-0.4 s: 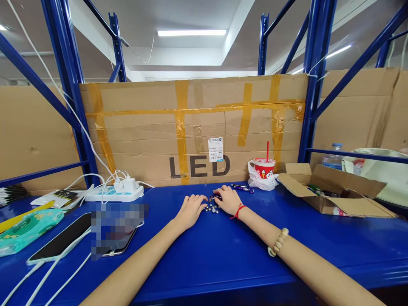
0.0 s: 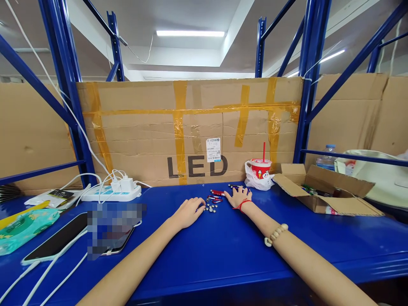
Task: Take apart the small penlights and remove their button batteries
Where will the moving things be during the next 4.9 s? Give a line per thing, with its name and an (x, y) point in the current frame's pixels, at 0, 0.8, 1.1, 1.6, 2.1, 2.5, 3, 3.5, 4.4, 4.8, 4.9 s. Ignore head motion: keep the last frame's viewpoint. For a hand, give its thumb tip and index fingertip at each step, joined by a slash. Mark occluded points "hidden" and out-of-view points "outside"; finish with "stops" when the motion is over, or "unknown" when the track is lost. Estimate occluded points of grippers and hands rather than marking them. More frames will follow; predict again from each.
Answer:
purple penlight: hidden hidden hidden hidden hidden hidden hidden hidden (208, 185) (196, 199) (195, 197)
left hand: (206, 206)/(207, 207) (205, 206)/(207, 206) (205, 207)/(207, 206) (205, 207)/(207, 206) (205, 207)/(207, 206) (205, 207)/(207, 206) (205, 207)/(207, 206) (205, 207)/(207, 207) (201, 201)/(201, 185) (193, 202)/(197, 199) (192, 201)/(196, 200)
right hand: (225, 192)/(234, 188) (229, 193)/(233, 189) (229, 194)/(232, 189) (228, 194)/(231, 189) (228, 194)/(231, 189) (228, 194)/(228, 189) (226, 195)/(223, 190) (225, 195)/(223, 190) (215, 183)/(212, 187) (199, 193)/(196, 199) (200, 192)/(196, 197)

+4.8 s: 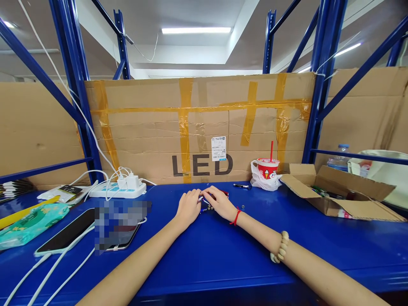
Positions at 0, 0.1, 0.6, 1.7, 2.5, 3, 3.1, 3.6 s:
purple penlight: (201, 197) (201, 196) (201, 198) (203, 200) (207, 200) stops
left hand: (197, 201)/(202, 198) (196, 200)/(201, 199) (196, 201)/(201, 199) (197, 199)/(197, 206) (199, 196)/(199, 207) stops
right hand: (204, 192)/(201, 197) (205, 191)/(201, 196) (204, 207)/(199, 198) (202, 203)/(198, 196) (204, 199)/(199, 194) (205, 201)/(200, 194) stops

